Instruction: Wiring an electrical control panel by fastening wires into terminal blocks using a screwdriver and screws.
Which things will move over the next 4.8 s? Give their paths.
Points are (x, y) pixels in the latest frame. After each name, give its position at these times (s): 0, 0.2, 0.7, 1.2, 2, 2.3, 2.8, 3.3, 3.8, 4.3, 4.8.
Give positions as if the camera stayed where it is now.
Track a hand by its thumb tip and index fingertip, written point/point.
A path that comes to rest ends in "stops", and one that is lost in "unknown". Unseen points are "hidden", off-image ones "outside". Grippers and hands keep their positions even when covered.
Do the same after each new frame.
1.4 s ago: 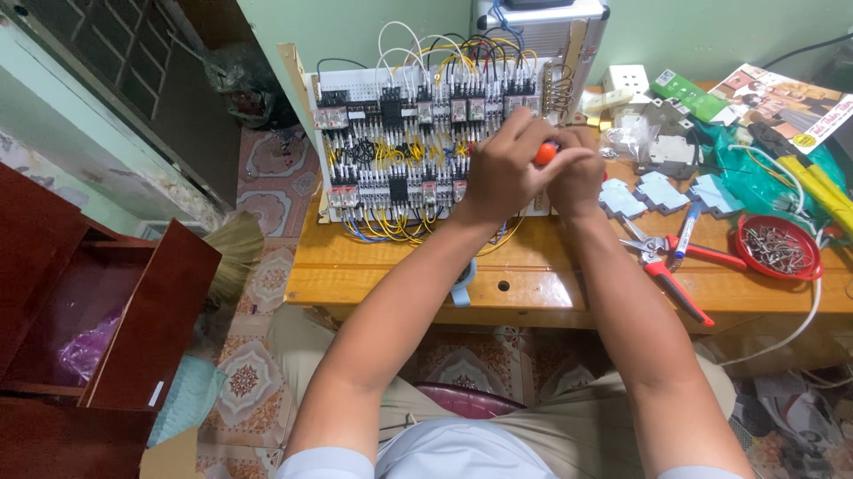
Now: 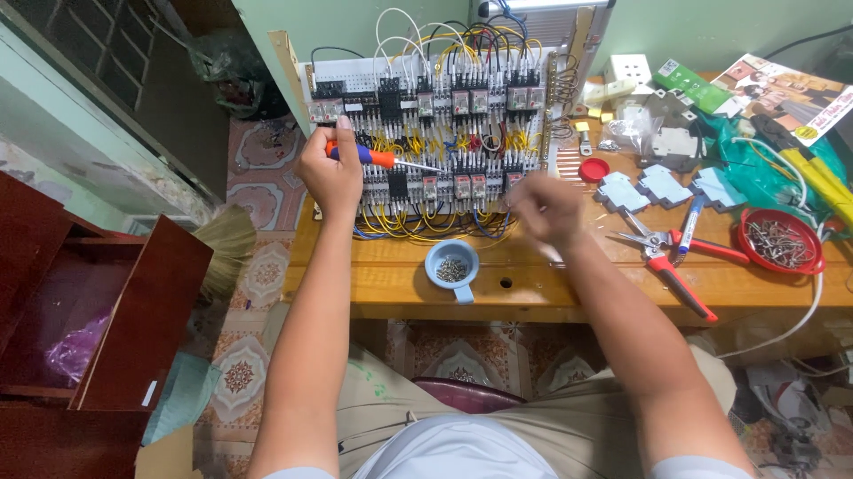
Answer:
orange and blue screwdriver: (376, 158) (375, 159) (375, 159) (375, 158) (378, 159) (377, 160) (378, 160) (377, 162) (540, 108) (650, 108) (636, 106)
left hand: (338, 120)/(348, 144) (335, 122)/(347, 144) (334, 124)/(347, 145) (337, 123)/(345, 149) (340, 125)/(346, 153) (339, 126)/(345, 154) (338, 127)/(349, 149) (337, 127)/(348, 153) (575, 104)/(555, 99) (640, 133)/(659, 107) (630, 129)/(642, 113)
right hand: (513, 194)/(510, 202) (603, 122)/(594, 127) (581, 131)/(568, 139) (691, 140)/(679, 150) (770, 252)/(777, 249) (760, 251)/(766, 246) (644, 174)/(648, 171) (586, 95)/(583, 96) (529, 141)/(533, 130) (590, 138)/(589, 147) (576, 137)/(575, 140)

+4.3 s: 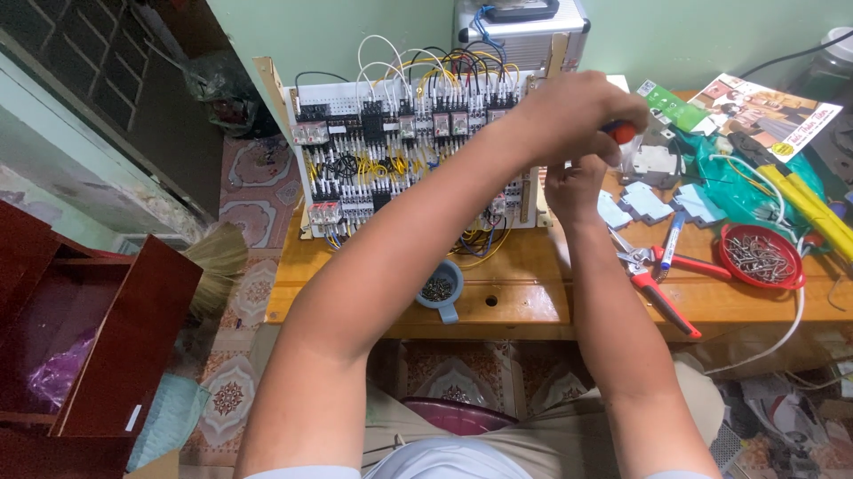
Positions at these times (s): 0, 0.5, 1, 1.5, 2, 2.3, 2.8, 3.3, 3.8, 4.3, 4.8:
orange and blue screwdriver: (617, 132) (603, 129) (582, 153) (557, 164) (542, 160) (546, 135) (553, 140) (560, 150) (558, 151) (553, 146) (560, 143)
left hand: (609, 156)/(626, 130) (599, 152)/(609, 136) (581, 168)/(604, 156) (557, 179)/(574, 168) (550, 171)/(563, 157) (556, 150)/(560, 121) (578, 144)/(546, 132) (559, 156)/(585, 142) (568, 161)/(587, 135) (559, 170)/(585, 127) (580, 166)/(590, 120)
right hand: (566, 158)/(565, 167) (553, 157)/(553, 160) (548, 157)/(545, 149) (533, 153)/(531, 144) (528, 158)/(527, 146) (528, 155)/(531, 146) (522, 143)/(544, 137) (518, 154)/(542, 145) (535, 148)/(532, 157) (537, 149)/(534, 151) (550, 147)/(554, 166)

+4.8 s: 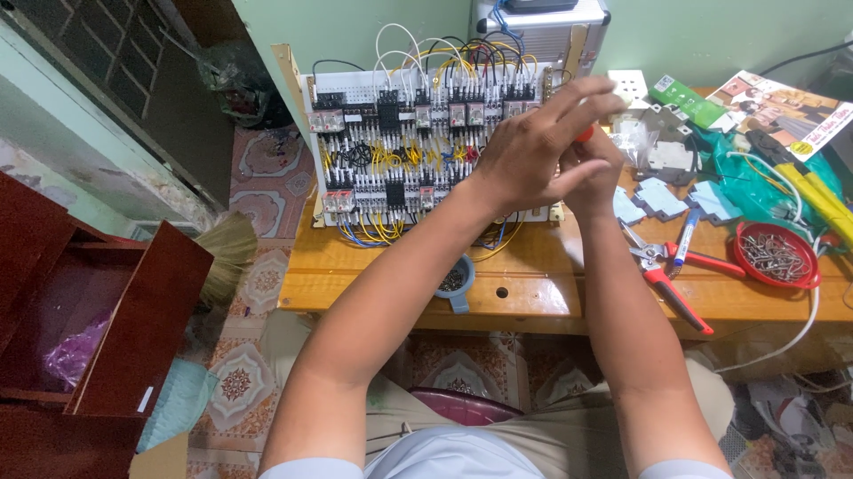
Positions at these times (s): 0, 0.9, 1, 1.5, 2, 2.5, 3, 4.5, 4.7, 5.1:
orange and blue screwdriver: (582, 134) (575, 142) (578, 140) (576, 140) (559, 139) (567, 136) (565, 132) (581, 133) (563, 122) (432, 113)
left hand: (601, 158)/(615, 112) (604, 158)/(610, 103) (601, 162)/(619, 117) (605, 165)/(597, 125) (602, 146)/(567, 120) (599, 138)/(598, 123) (585, 134)/(589, 118) (598, 147)/(586, 123) (583, 136)/(561, 118) (388, 95)/(415, 93)
right hand: (569, 140)/(572, 159) (549, 142)/(557, 144) (553, 144)/(559, 145) (554, 139)/(562, 129) (567, 147)/(566, 132) (583, 121)/(588, 120) (708, 171)/(712, 168) (548, 152)/(552, 135) (553, 144)/(556, 131) (532, 165)/(533, 167)

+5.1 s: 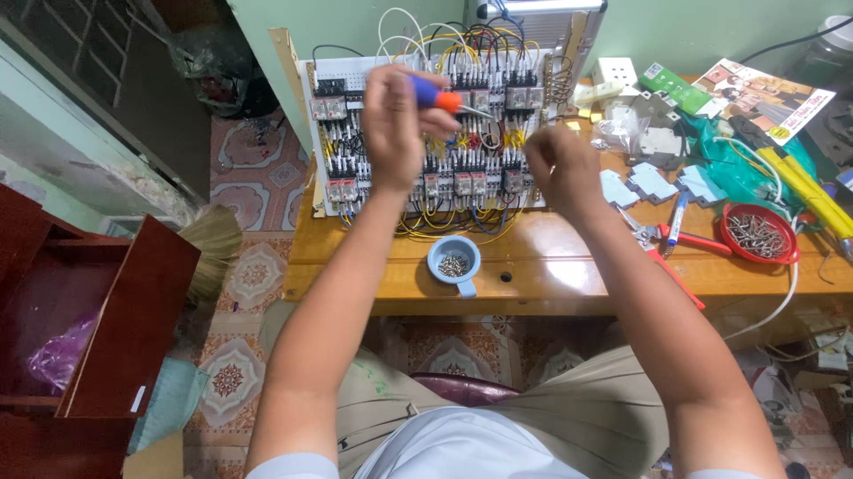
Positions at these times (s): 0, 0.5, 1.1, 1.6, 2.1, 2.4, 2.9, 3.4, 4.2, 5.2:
orange and blue screwdriver: (443, 100) (381, 126) (467, 130) (561, 91) (559, 92) (556, 93) (567, 104) (572, 112) (596, 150) (608, 134)
left hand: (401, 81)/(425, 80) (319, 103)/(350, 104) (454, 121)/(461, 109) (577, 105)/(580, 84) (575, 105)/(577, 85) (571, 107)/(575, 88) (581, 118)/(584, 97) (588, 126)/(590, 109) (614, 168)/(621, 138) (618, 151)/(622, 114)
right hand: (530, 151)/(531, 154) (463, 264)/(463, 260) (491, 208)/(489, 197) (557, 128)/(573, 104) (540, 123)/(548, 102) (541, 124)/(547, 105) (542, 123)/(546, 105) (540, 123)/(541, 119) (545, 133)/(545, 123) (607, 148)/(607, 115)

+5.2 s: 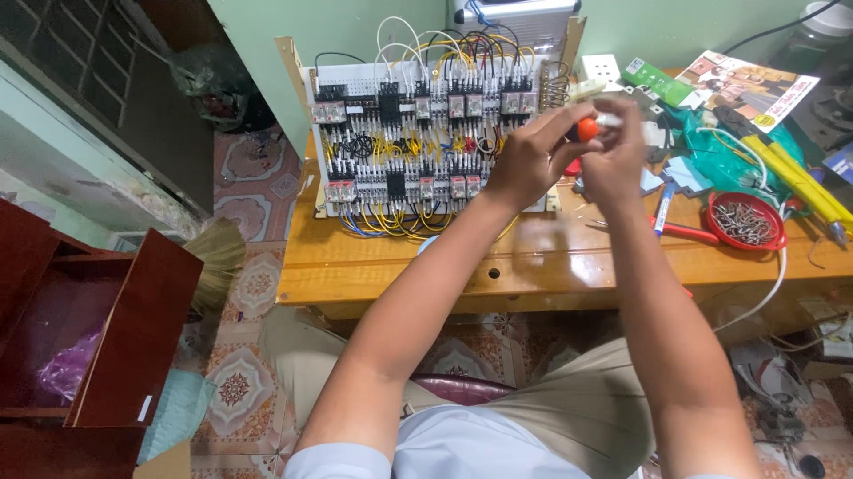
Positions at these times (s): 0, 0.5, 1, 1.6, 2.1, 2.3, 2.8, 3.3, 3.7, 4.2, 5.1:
orange and blue screwdriver: (586, 129) (573, 115) (562, 128) hidden hidden hidden (550, 117) (556, 105) (564, 86) (573, 96) (564, 90)
left hand: (597, 145)/(599, 108) (565, 131)/(569, 75) (525, 113)/(521, 94) (527, 117)/(522, 93) (527, 120)/(521, 93) (527, 119)/(520, 93) (552, 125)/(571, 59) (588, 122)/(574, 81) (573, 104)/(579, 73) (586, 104)/(589, 65) (586, 92)/(576, 86)
right hand: (591, 144)/(588, 111) (564, 117)/(592, 119) (553, 132)/(575, 136) (558, 127)/(551, 115) (556, 135)/(548, 114) (555, 132)/(546, 117) (557, 126)/(550, 107) (568, 129)/(566, 118) (572, 126)/(565, 127) (722, 134)/(718, 144) (727, 188)/(743, 184)

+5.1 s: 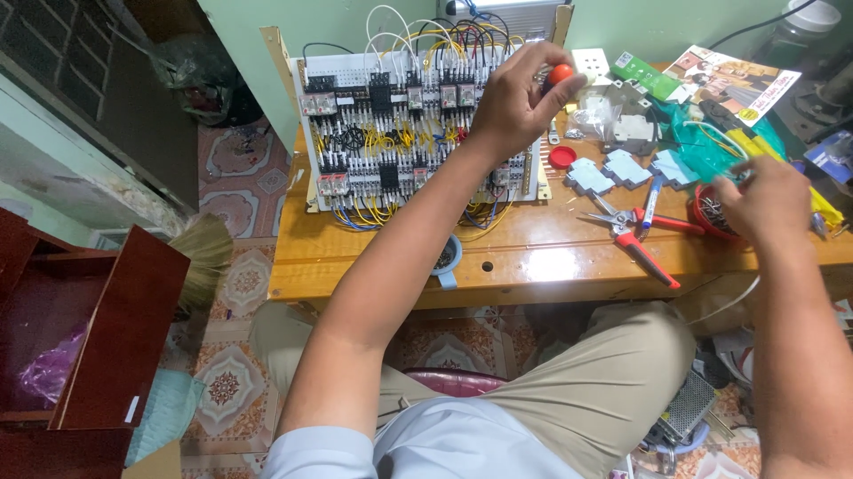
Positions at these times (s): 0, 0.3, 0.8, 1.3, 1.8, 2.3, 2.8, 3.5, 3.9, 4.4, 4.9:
orange and blue screwdriver: (558, 77) (548, 79) (544, 87) (473, 61) (474, 74) (476, 77) (475, 78) (474, 79) (473, 82) (476, 82) (534, 84)
left hand: (580, 79)/(570, 74) (575, 79)/(554, 64) (582, 99)/(555, 82) (473, 46)/(465, 51) (449, 52)/(456, 60) (447, 50)/(457, 63) (445, 52)/(457, 65) (443, 52)/(456, 67) (442, 59)/(456, 70) (445, 58)/(458, 71) (564, 92)/(551, 79)
right hand: (714, 177)/(729, 173) (578, 143)/(591, 135) (532, 118)/(531, 111) (527, 112)/(541, 121) (533, 116)/(539, 120) (530, 113)/(538, 116) (527, 108)/(538, 116) (534, 103)/(540, 115) (475, 193)/(491, 203) (429, 253)/(449, 244) (541, 117)/(554, 78)

